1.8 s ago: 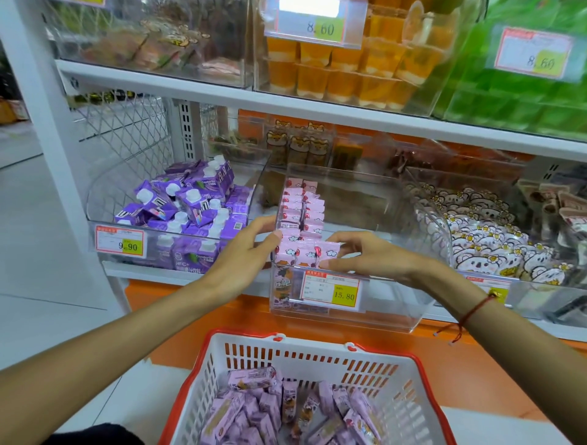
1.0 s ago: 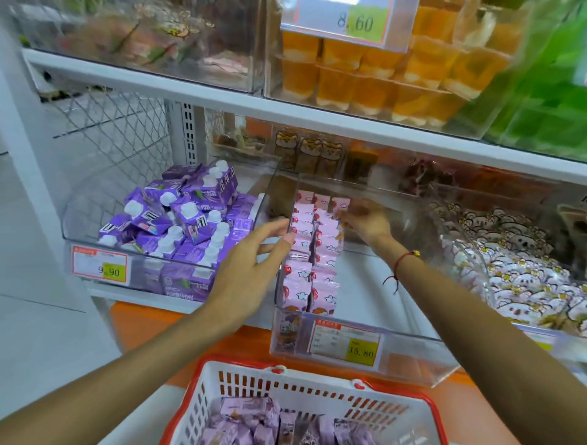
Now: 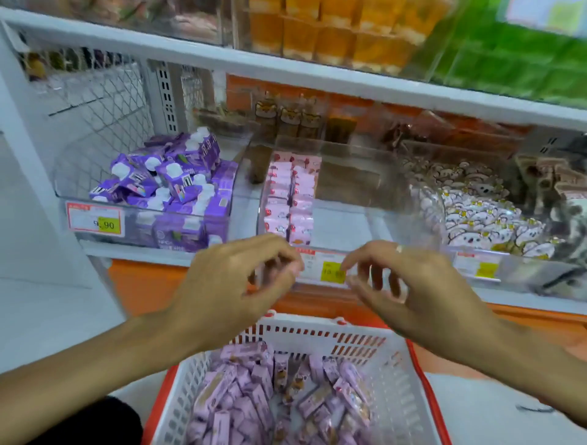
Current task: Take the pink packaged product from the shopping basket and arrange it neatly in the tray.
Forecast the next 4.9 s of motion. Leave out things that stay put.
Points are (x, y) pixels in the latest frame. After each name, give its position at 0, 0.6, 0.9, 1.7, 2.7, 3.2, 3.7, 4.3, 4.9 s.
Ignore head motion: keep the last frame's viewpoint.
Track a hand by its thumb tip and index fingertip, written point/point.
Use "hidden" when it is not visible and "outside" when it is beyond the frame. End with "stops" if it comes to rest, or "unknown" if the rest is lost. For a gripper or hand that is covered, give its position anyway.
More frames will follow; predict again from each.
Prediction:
pink snack packet: hidden hidden hidden (265, 375) (252, 301) (264, 127) (248, 160) (252, 159) (309, 164)
pink snack packet: hidden hidden hidden hidden (340, 360) (373, 187) (320, 174) (313, 164) hidden
left hand: (300, 263)/(300, 262) (253, 387)/(263, 379) (247, 398)/(252, 380) (264, 379)/(269, 358) (252, 299)/(246, 294) (240, 117)/(263, 128) (238, 163)/(245, 164) (252, 165)/(246, 160) (310, 184)/(305, 140)
right hand: (348, 279)/(342, 265) (307, 414)/(309, 405) (288, 386)/(295, 399) (298, 392)/(290, 407) (339, 353)/(316, 333) (370, 185)/(366, 181) (314, 191)/(326, 187) (322, 192)/(324, 190) (316, 183)/(316, 128)

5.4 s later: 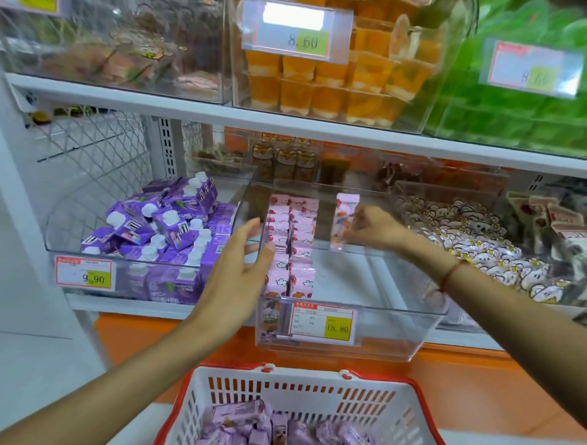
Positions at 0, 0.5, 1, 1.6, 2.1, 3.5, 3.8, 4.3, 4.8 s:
pink snack packet: (343, 220) (310, 220) (312, 219) hidden hidden hidden hidden hidden hidden
pink snack packet: hidden hidden hidden hidden hidden hidden outside (369, 365) (375, 214)
pink snack packet: hidden hidden hidden hidden hidden outside outside (280, 372) (255, 240)
pink snack packet: hidden hidden hidden hidden hidden outside outside (241, 339) (209, 219)
left hand: (272, 242)/(266, 214) (266, 245)/(272, 223) (261, 239)/(260, 219) (291, 437)/(292, 433) outside outside outside (304, 398)/(302, 347) (275, 242)/(250, 229)
right hand: (338, 236)/(348, 234) (308, 246)/(318, 243) (334, 247)/(334, 234) outside outside outside (331, 443)/outside (401, 361)/(388, 350) (375, 217)/(365, 211)

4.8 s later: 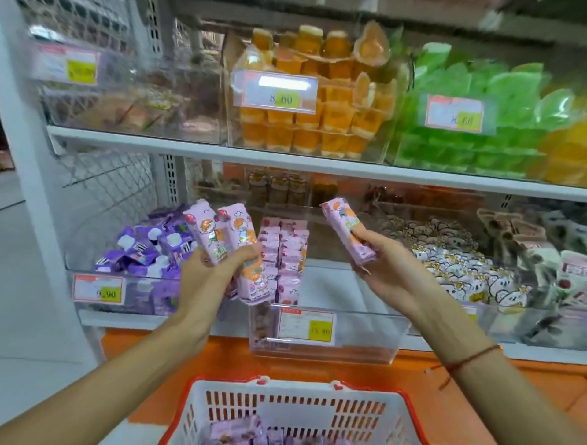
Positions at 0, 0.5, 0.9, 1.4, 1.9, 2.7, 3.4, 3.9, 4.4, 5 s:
pink snack packet: (349, 230) (307, 250) (301, 248) (301, 239) hidden hidden hidden hidden hidden hidden
pink snack packet: (246, 253) (245, 268) (245, 268) (243, 267) (286, 275) (309, 260) (303, 254) hidden hidden hidden
pink snack packet: (208, 236) (214, 248) (215, 247) (212, 246) (246, 254) (234, 269) (225, 269) (277, 282) (334, 247) (301, 259)
left hand: (260, 252)/(243, 245) (255, 265)/(246, 254) (255, 262)/(244, 254) (254, 259)/(240, 251) (299, 290)/(287, 257) (254, 261)/(257, 272) (244, 258)/(247, 262) (295, 298)/(290, 273) (245, 245)/(241, 224) (255, 268)/(259, 249)
right hand: (347, 232)/(340, 228) (299, 274)/(309, 261) (302, 263)/(305, 266) (309, 265)/(315, 256) (274, 231)/(278, 247) (303, 279)/(315, 267) (306, 275)/(311, 266) (266, 253)/(269, 267) (329, 252)/(333, 234) (297, 282)/(307, 272)

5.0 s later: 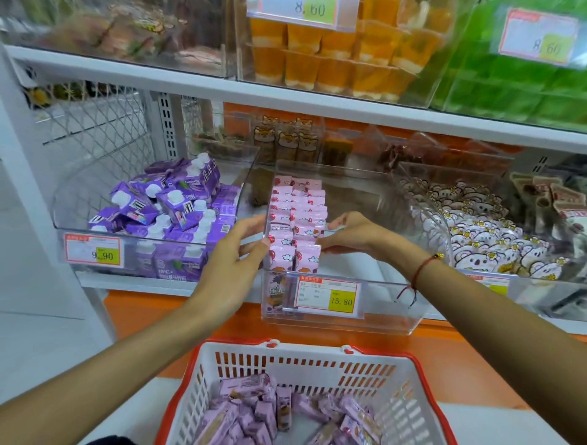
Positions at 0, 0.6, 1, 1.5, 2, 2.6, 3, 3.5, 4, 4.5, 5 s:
pink snack packet: hidden hidden hidden hidden outside (335, 412) (370, 418) (384, 230) (353, 216) (332, 245) (331, 244)
pink snack packet: hidden hidden hidden hidden outside (311, 408) (333, 423) (238, 208) (248, 229) (264, 238) (261, 237)
pink snack packet: hidden hidden hidden hidden hidden (268, 429) (299, 427) (193, 193) (218, 205) (237, 214) (236, 212)
left hand: (270, 232)/(276, 210) (320, 309)/(320, 303) (282, 425)/(291, 425) outside/(254, 419) outside (256, 421)/(254, 428) outside (265, 206)/(246, 204) (269, 224)/(251, 213) (285, 239)/(262, 220) (280, 235)/(261, 217)
right hand: (312, 247)/(323, 236) (355, 354)/(356, 352) outside/(328, 434) outside/(267, 439) outside (317, 399)/(307, 400) (328, 407)/(308, 390) (387, 231)/(369, 224) (349, 223)/(347, 205) (330, 267)/(339, 255) (327, 264)/(330, 253)

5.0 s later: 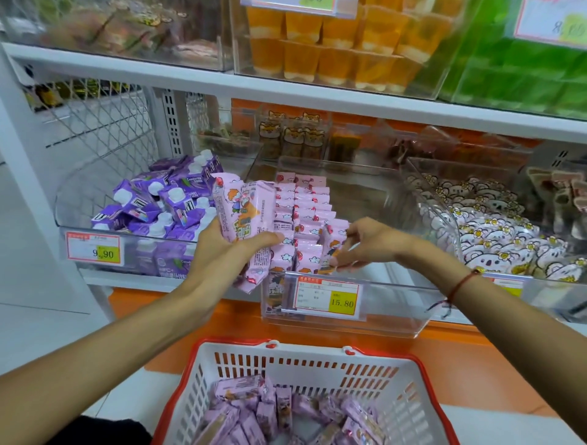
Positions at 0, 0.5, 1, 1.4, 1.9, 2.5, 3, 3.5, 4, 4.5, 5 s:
pink snack packet: (260, 236) (256, 234) (312, 239) (353, 194) (332, 229) (337, 242) hidden hidden hidden hidden hidden
pink snack packet: (234, 210) (231, 208) (281, 207) (264, 215) (273, 184) (291, 205) (340, 217) (344, 244) (327, 260) (330, 257) (350, 217)
left hand: (279, 234)/(260, 215) (277, 234)/(260, 217) (334, 251)/(300, 209) (320, 229)/(302, 208) (320, 208)/(308, 195) (293, 220)/(302, 186) (357, 220)/(369, 172) (356, 254)/(356, 218) (314, 260)/(316, 235) (313, 243)/(323, 225) (357, 230)/(349, 187)
right hand: (329, 264)/(333, 252) (322, 252)/(329, 243) (315, 187)/(306, 198) (382, 174)/(370, 182) (319, 239)/(316, 224) (322, 266)/(334, 246) (330, 260)/(328, 252) (364, 267)/(332, 254) (320, 262)/(329, 254) (332, 254)/(323, 245) (389, 244)/(381, 205)

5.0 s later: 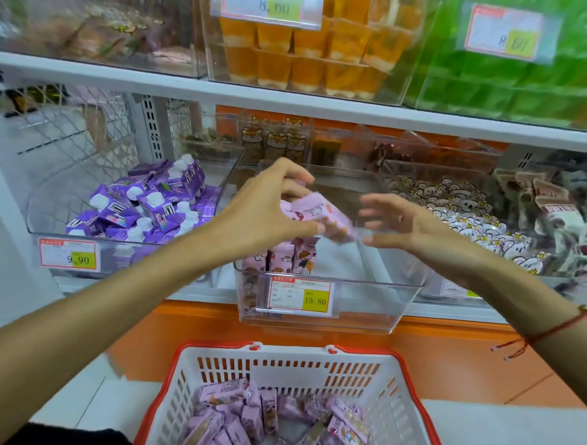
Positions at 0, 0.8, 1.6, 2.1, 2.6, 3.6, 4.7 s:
pink snack packet: (323, 217) (306, 257) stops
bunch of pink snack packets: hidden hidden hidden hidden outside (280, 394) outside
left hand: (329, 229)/(322, 188) (253, 243)/(258, 210) (268, 262)/(271, 251) outside outside (295, 376)/(291, 365) (232, 411)/(235, 409)
right hand: (362, 243)/(355, 205) (295, 267)/(304, 248) (327, 292)/(319, 281) outside outside (313, 378)/(318, 378) outside

